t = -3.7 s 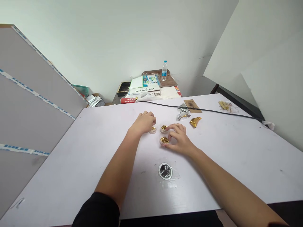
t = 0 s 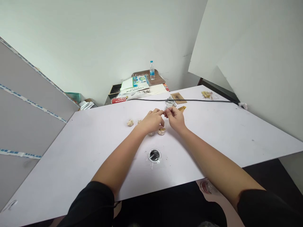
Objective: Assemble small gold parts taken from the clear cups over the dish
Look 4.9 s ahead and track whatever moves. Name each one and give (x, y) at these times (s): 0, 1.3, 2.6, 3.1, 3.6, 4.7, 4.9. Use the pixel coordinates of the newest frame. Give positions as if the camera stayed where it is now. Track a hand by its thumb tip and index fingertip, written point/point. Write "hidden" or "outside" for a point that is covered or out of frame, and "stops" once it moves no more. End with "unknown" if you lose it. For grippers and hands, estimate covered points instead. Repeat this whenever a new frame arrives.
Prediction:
small gold pin: hidden (160, 114) (149, 141) (148, 141) (148, 141) stops
small gold sleeve: (165, 112) (164, 114) (150, 141) (150, 140) (150, 141) (149, 143) (149, 143)
left hand: (162, 127)/(163, 128) (158, 119)/(159, 121) (148, 139)/(149, 146) (148, 138)/(149, 146) (148, 139)/(147, 147) (148, 141)/(149, 148) (148, 141)/(148, 148)
right hand: (166, 109)/(166, 113) (164, 110)/(164, 115) (150, 140)/(152, 142) (150, 138)/(153, 140) (150, 138)/(153, 140) (148, 142)/(152, 144) (149, 141)/(152, 145)

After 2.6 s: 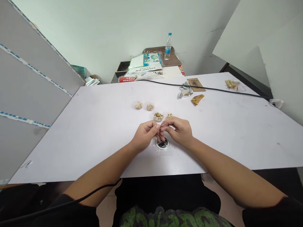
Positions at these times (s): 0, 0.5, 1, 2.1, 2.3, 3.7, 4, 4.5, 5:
right hand: (161, 126)/(163, 128) (164, 124)/(165, 126) (163, 125)/(165, 127) (162, 128)/(165, 131) (162, 128)/(164, 132) (163, 123)/(163, 123) (161, 124)/(161, 124) (162, 125)/(156, 123) (163, 125)/(159, 120)

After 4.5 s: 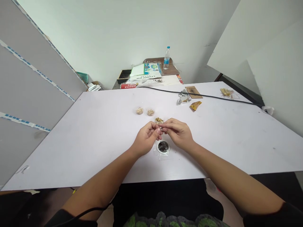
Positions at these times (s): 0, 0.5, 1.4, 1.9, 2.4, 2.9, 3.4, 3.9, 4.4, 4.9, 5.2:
small gold pin: (160, 128) (160, 128) (161, 131) (161, 131) (160, 131) (161, 132) (161, 134) hidden hidden hidden hidden
left hand: (162, 129)/(159, 132) (162, 129)/(160, 134) (163, 129)/(159, 139) (163, 129)/(160, 139) (161, 130)/(159, 138) (161, 134)/(159, 140) (160, 136)/(159, 142) (158, 136)/(157, 143) (160, 132)/(160, 138) (156, 128)/(155, 132) (157, 129)/(156, 132)
right hand: (163, 128)/(158, 127) (165, 128)/(161, 124) (164, 130)/(164, 123) (163, 130)/(163, 123) (161, 129)/(160, 122) (160, 131)/(155, 124) (159, 133)/(152, 123) (159, 135)/(150, 128) (159, 130)/(154, 126) (164, 124)/(160, 124) (177, 113)/(176, 110)

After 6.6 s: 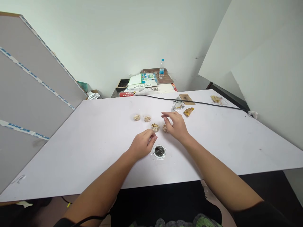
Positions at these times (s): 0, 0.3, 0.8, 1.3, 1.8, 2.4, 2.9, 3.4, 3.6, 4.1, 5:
small gold sleeve: hidden hidden hidden hidden hidden hidden hidden (154, 119) (155, 126) (155, 131) (154, 134)
left hand: (155, 137)/(153, 140) (153, 135)/(152, 138) (153, 135)/(153, 138) (153, 135)/(152, 138) (154, 136)/(153, 138) (154, 136)/(153, 139) (154, 136)/(153, 139) (153, 134)/(152, 137) (152, 130)/(150, 135) (152, 130)/(151, 137) (154, 131)/(153, 137)
right hand: (165, 118)/(161, 114) (173, 118)/(168, 117) (170, 128)/(165, 127) (159, 121)/(156, 121) (158, 129)/(154, 127) (158, 130)/(156, 128) (157, 126)/(155, 125) (153, 121)/(154, 120) (156, 124)/(153, 125) (155, 131)/(156, 130) (152, 135)/(155, 135)

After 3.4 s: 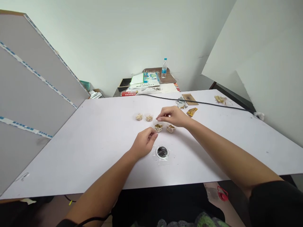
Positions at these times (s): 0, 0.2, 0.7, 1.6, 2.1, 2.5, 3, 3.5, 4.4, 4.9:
small gold sleeve: (157, 119) (159, 126) (158, 131) (157, 134) (158, 134) (159, 133) (158, 135) (159, 135) hidden hidden
right hand: (156, 121)/(157, 121) (160, 124)/(157, 125) (158, 131)/(160, 131) (155, 136)/(159, 135) (159, 133)/(159, 135) (161, 132)/(161, 136) (160, 131)/(160, 139) (159, 131)/(161, 139) (157, 131)/(161, 139) (155, 130)/(160, 139)

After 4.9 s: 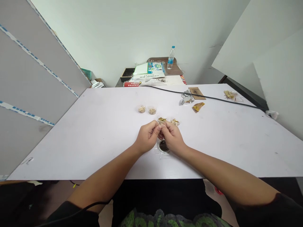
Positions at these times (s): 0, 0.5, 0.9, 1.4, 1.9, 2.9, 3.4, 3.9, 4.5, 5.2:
small gold pin: hidden (161, 125) (160, 129) (160, 131) (161, 131) (162, 131) stops
small gold sleeve: hidden (163, 125) (162, 129) (162, 132) (162, 132) (163, 131) stops
left hand: (162, 126)/(158, 134) (161, 125)/(159, 133) (162, 125)/(159, 133) (161, 126)/(158, 135) (161, 128)/(158, 135) (161, 132)/(162, 137) (161, 132)/(163, 138) (162, 133)/(165, 139) stops
right hand: (160, 124)/(164, 133) (163, 124)/(164, 133) (163, 129)/(163, 136) (162, 131)/(162, 139) (161, 132)/(161, 139) (163, 129)/(166, 137) stops

